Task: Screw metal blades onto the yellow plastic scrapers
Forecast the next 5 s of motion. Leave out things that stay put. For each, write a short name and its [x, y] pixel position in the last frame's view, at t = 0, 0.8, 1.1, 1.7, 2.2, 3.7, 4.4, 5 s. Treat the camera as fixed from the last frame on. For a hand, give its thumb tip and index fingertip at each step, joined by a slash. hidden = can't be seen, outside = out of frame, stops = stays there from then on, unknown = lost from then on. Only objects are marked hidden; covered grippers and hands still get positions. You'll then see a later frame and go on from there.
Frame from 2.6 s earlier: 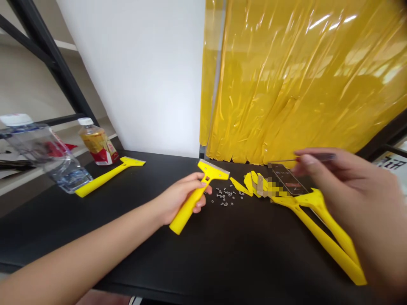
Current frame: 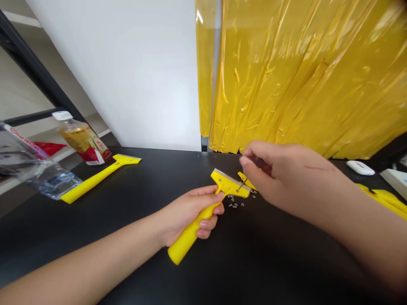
small dark-handled screwdriver: [249, 176] [250, 177] [250, 178] [241, 173] [242, 176] [244, 175] [242, 171] [260, 158]
left hand: [226, 195]/[219, 200] [227, 196]/[220, 199] [226, 196]/[220, 199] [228, 199]/[224, 203] [231, 200]/[226, 208] [231, 201]/[224, 207] [231, 202]/[225, 208] [224, 197]/[220, 203]
right hand: [248, 164]/[251, 169] [251, 168]/[249, 163] [250, 168]/[249, 166] [247, 163]/[243, 164] [245, 176]/[239, 175] [241, 174]/[236, 166] [239, 168]/[236, 166] [262, 138]/[261, 152]

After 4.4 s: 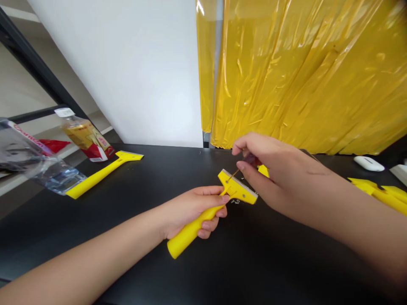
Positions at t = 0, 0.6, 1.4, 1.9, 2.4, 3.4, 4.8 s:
yellow plastic scraper: [207, 215] [204, 216] [214, 194] [209, 191] [209, 190] [227, 229] hidden
yellow plastic scraper: [103, 174] [103, 174] [103, 174] [103, 174] [103, 174] [103, 174] [115, 173]
small dark-handled screwdriver: [245, 166] [264, 152] hidden hidden hidden hidden hidden
yellow clamp plate with blade: hidden hidden [267, 170] [281, 172] [281, 172] hidden hidden
left hand: [234, 197]/[227, 203] [226, 193]/[222, 199] [210, 201]/[224, 184] [201, 202]/[227, 192] [206, 200]/[228, 190] [214, 222]/[207, 172] [124, 175]/[122, 166]
right hand: [242, 163]/[239, 161] [266, 131]/[265, 147] [269, 180]/[280, 192] [283, 163]/[289, 172] [246, 193]/[251, 201] [230, 274]/[250, 286] unknown

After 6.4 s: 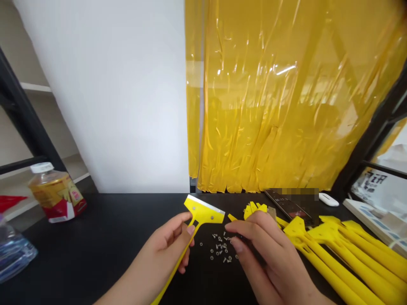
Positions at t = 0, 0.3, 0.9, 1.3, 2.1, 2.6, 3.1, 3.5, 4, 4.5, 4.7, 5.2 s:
yellow plastic scraper: [182, 250] [175, 280] [180, 290] [187, 298] [194, 296] [194, 293] [194, 294] [193, 293] [194, 293] [193, 292] [194, 292] [192, 289]
small dark-handled screwdriver: hidden hidden [248, 239] [243, 238] [252, 231] [254, 233] [254, 237] [250, 230] [251, 232] [249, 256] [254, 262] [246, 254]
left hand: [200, 224]/[195, 217] [201, 238]/[203, 239] [209, 249]/[210, 257] [215, 258]/[214, 265] [218, 263]/[216, 265] [217, 261]/[215, 264] [216, 261]/[212, 266] [216, 261]/[211, 263] [216, 262]/[211, 265] [215, 262]/[210, 265] [214, 261]/[210, 263] [213, 258]/[207, 263]
right hand: [238, 240]/[228, 231] [248, 244]/[242, 237] [251, 243]/[250, 242] [246, 234]/[240, 230] [254, 230]/[246, 224] [255, 235]/[240, 223] [256, 232]/[246, 221] [257, 235]/[247, 225] [254, 232]/[246, 221] [254, 229]/[248, 223] [249, 235]/[248, 230] [257, 255]/[260, 260]

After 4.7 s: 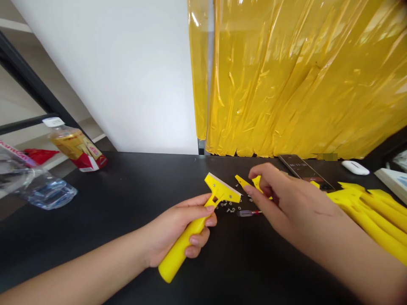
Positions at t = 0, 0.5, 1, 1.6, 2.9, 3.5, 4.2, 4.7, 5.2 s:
yellow plastic scraper: [194, 229] [192, 226] [192, 230] [191, 231] [193, 236] [197, 240] [196, 240] [197, 237] [198, 237]
small dark-handled screwdriver: [253, 213] [247, 206] [260, 180] [256, 185] [262, 183] [251, 193] [249, 196] [251, 192] [256, 197]
left hand: [214, 209]/[210, 210] [214, 207]/[208, 210] [214, 207]/[208, 211] [214, 209]/[211, 210] [218, 213]/[219, 211] [223, 221]/[222, 224] [224, 223]/[223, 225] [225, 223]/[227, 221] [226, 223]/[227, 223]
right hand: [252, 190]/[252, 186] [257, 208]/[259, 212] [265, 184]/[263, 178] [260, 186]/[259, 181] [268, 192]/[260, 185] [257, 196]/[251, 194] [258, 204]/[245, 196] [257, 194]/[250, 187] [255, 193]/[248, 182]

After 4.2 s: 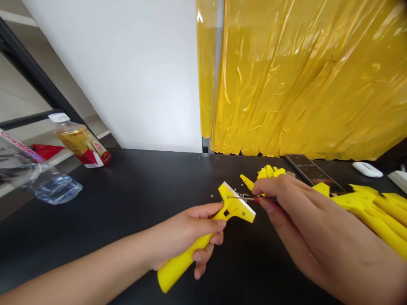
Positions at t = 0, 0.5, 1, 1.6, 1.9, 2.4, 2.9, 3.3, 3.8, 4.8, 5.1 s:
yellow plastic scraper: [202, 241] [203, 238] [204, 238] [204, 239] [204, 238] [203, 239] [206, 200] [209, 206] [208, 200] [190, 197] [189, 191]
small dark-handled screwdriver: [259, 198] [261, 193] [265, 199] [265, 198] [266, 200] [264, 197] hidden hidden hidden [251, 211] [243, 212]
yellow clamp plate: hidden hidden hidden hidden hidden hidden [231, 189] [229, 197] [268, 180] [272, 184] [272, 184]
left hand: [231, 224]/[229, 226] [232, 224]/[233, 223] [232, 225]/[233, 224] [234, 227]/[233, 226] [233, 226]/[231, 226] [231, 227]/[231, 225] [214, 206]/[224, 188] [210, 209]/[221, 191] [207, 206]/[221, 183] [203, 177]/[208, 175] [197, 173]/[202, 170]
right hand: [268, 207]/[255, 198] [267, 196]/[259, 188] [265, 195]/[257, 183] [268, 195]/[263, 182] [266, 194]/[262, 186] [266, 197]/[259, 189] [258, 182]/[260, 198] [232, 202]/[245, 214] [277, 180]/[283, 187] [246, 218]/[237, 215] [238, 221]/[231, 210]

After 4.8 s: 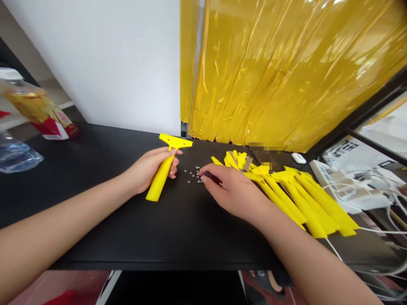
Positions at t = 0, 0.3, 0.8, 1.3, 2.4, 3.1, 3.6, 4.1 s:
yellow plastic scraper: [164, 169] [164, 164] [158, 162] [162, 165] [162, 166] [162, 167] stops
small dark-handled screwdriver: [212, 177] [207, 179] hidden hidden [192, 211] stops
yellow clamp plate: [231, 161] [231, 161] [231, 161] [231, 161] [229, 160] [216, 196] stops
left hand: [177, 152]/[182, 152] [172, 149]/[177, 148] [167, 146]/[171, 144] [173, 147]/[177, 146] [176, 142]/[181, 153] [180, 148]/[176, 154] [181, 150]/[177, 156] [181, 151]/[178, 158]
right hand: [207, 179]/[201, 179] [201, 182]/[197, 177] [160, 230]/[154, 217] [175, 210]/[178, 203] [227, 160]/[232, 162] [225, 178]/[228, 180] [228, 162]/[232, 156] unknown

